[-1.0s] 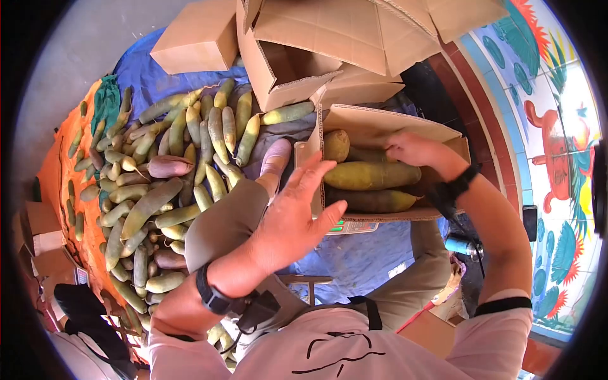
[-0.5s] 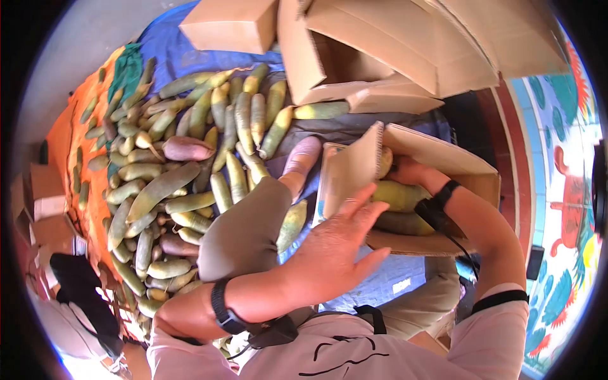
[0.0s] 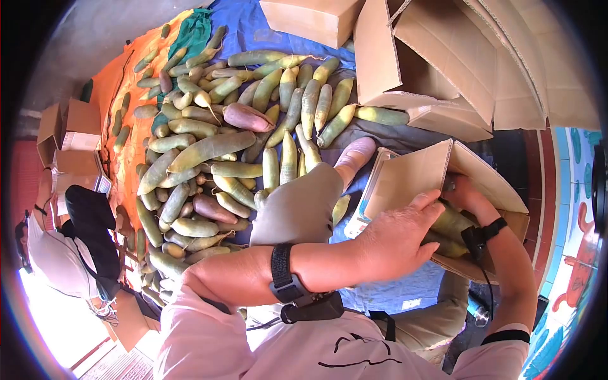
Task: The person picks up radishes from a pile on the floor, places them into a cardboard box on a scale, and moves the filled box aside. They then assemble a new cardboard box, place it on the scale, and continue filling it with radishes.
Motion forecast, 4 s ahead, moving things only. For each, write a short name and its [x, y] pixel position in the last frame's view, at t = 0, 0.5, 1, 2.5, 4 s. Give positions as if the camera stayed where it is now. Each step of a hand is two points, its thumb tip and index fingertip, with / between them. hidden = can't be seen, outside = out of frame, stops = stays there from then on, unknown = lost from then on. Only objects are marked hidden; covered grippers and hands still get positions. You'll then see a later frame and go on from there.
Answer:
long dark green radish: [448, 184] [484, 205] [500, 279] [476, 268] [476, 268]
left hand: [431, 247]/[436, 204] [432, 242]/[437, 207] [441, 300]/[494, 267] [257, 221]/[257, 205] [345, 287]/[352, 269]
right hand: [440, 195]/[445, 179] [494, 222]/[502, 209] [504, 364]/[529, 333] [448, 361]/[451, 352] [434, 378]/[436, 373]

